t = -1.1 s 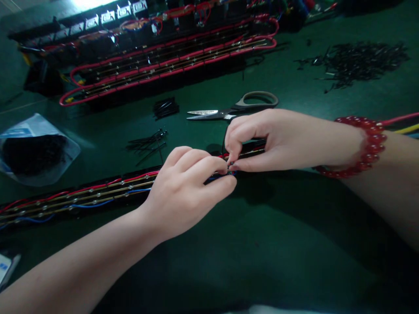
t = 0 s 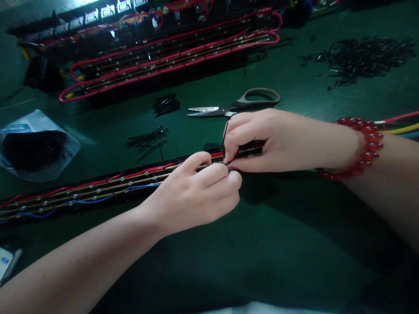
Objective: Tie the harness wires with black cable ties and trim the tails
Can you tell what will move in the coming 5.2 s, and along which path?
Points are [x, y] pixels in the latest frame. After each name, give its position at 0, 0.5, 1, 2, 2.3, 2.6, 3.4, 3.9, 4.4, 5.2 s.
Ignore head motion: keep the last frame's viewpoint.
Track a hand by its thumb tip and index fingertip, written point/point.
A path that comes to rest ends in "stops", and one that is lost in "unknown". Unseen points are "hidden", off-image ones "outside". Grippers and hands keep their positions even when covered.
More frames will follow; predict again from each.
black cable tie: [226, 163] [230, 164] [229, 168] [229, 168] [229, 168] [229, 168] [229, 168] [228, 167] [229, 171] [230, 172]
left hand: [229, 184]/[228, 189] [226, 176]/[231, 183] [221, 171]/[224, 171] [219, 170]/[222, 168] [220, 170]/[222, 168] [220, 169]/[223, 169] [221, 167]/[216, 175] [221, 166]/[220, 170] [218, 168]/[222, 168] [219, 168]/[228, 173]
right hand: [227, 165]/[231, 166] [229, 166]/[230, 168] [231, 167]/[228, 171] [232, 167]/[228, 170] [232, 167]/[228, 169] [231, 169]/[229, 171] [231, 169]/[228, 169] [231, 167]/[228, 169] [234, 177]/[229, 177] [234, 176]/[232, 176]

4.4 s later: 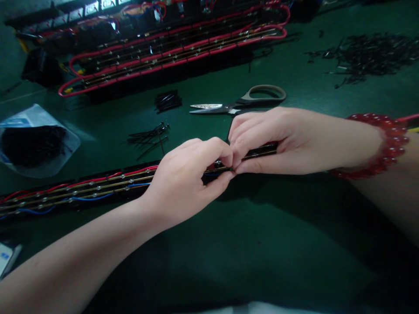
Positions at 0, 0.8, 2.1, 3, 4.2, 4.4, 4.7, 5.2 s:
black cable tie: [232, 169] [233, 171] [236, 172] [234, 175] [234, 178] stops
left hand: [221, 167]/[226, 167] [222, 166]/[231, 172] [232, 179]/[233, 183] [239, 199]/[241, 195] [237, 201]/[242, 204] [234, 202]/[238, 201] [233, 200]/[235, 199] [242, 213]/[242, 207]
right hand: [238, 176]/[233, 176] [238, 175]/[236, 175] [234, 172]/[238, 168] [234, 167]/[240, 171] [236, 163]/[244, 170] [235, 161]/[244, 171] [237, 161]/[243, 170] [237, 161]/[241, 170]

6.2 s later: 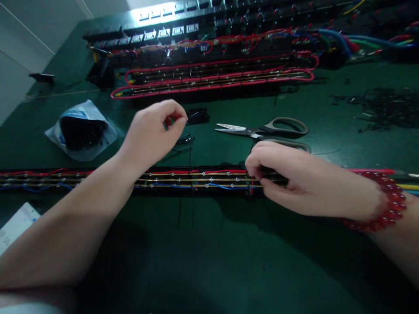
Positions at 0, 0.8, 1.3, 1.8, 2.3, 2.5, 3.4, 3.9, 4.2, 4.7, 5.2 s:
black cable tie: hidden [188, 139] [192, 117] [215, 145] [248, 185] [308, 172] [360, 190] [371, 190] [363, 183] [360, 184] [356, 187]
left hand: [181, 120]/[185, 122] [186, 137]/[187, 139] [187, 120]/[190, 120] [247, 191]/[240, 190] [241, 182]/[240, 186] [244, 190]/[240, 198] [342, 186]/[322, 189] [379, 210]/[315, 205] [348, 185]/[327, 197] [345, 187]/[332, 199] [340, 188]/[330, 197]
right hand: [260, 176]/[255, 180] [258, 175]/[255, 180] [262, 153]/[263, 144] [244, 195]/[243, 195] [255, 175]/[253, 184] [320, 172]/[321, 189] [355, 195]/[370, 199] [382, 186]/[381, 186] [388, 185]/[375, 181] [377, 187]/[363, 181] [376, 184]/[363, 189]

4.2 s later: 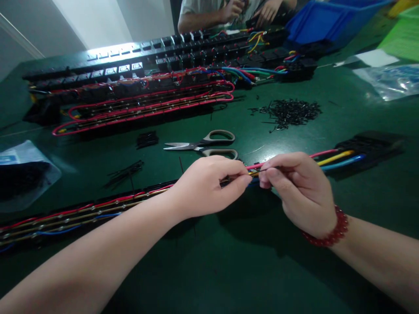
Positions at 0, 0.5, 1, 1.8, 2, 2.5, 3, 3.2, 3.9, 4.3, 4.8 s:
black cable tie: [257, 172] [256, 173] [255, 175] [255, 175] [257, 173] [258, 168] [256, 167] [254, 168] [246, 169] stops
left hand: [249, 175]/[243, 187] [248, 177]/[244, 189] [248, 178]/[247, 187] [247, 178]/[248, 186] [247, 180]/[250, 185] [243, 179]/[244, 182] [240, 183]/[241, 179] [241, 179]/[244, 177] [242, 189]/[239, 194] stops
right hand: [267, 170]/[261, 169] [263, 173]/[256, 170] [262, 171]/[259, 176] [261, 170]/[257, 173] [262, 168]/[260, 167] [287, 144]/[281, 150] [260, 159]/[262, 162] [252, 168]/[247, 170] [251, 169]/[247, 172] [250, 170]/[250, 176] [251, 170]/[248, 176]

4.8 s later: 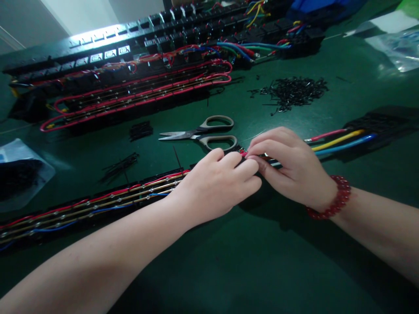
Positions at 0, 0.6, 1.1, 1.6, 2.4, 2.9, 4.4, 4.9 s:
black cable tie: [247, 157] [249, 156] [249, 156] [249, 161] [252, 164] stops
left hand: [242, 179]/[241, 181] [245, 172]/[243, 178] [242, 172]/[240, 179] [249, 172]/[246, 176] [248, 169]/[245, 176] [245, 169]/[247, 177] stops

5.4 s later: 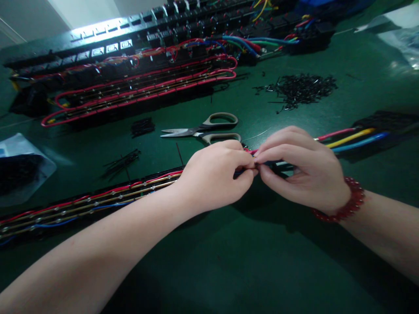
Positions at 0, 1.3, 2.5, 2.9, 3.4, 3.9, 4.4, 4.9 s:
black cable tie: [256, 164] [257, 163] [254, 162] [260, 167] [257, 167] [258, 174] [258, 170] [258, 170]
left hand: [249, 167]/[249, 179] [254, 165]/[247, 176] [249, 165]/[250, 162] [254, 163]/[259, 166] [260, 174]/[256, 179] [269, 194]/[261, 196] [211, 141]/[220, 131] [211, 148]/[216, 147]
right hand: [256, 162]/[254, 167] [255, 161]/[261, 167] [251, 165]/[258, 170] [250, 170]/[258, 171] [254, 170]/[260, 171] [252, 169]/[256, 168] [263, 164]/[254, 162] [265, 154]/[258, 156]

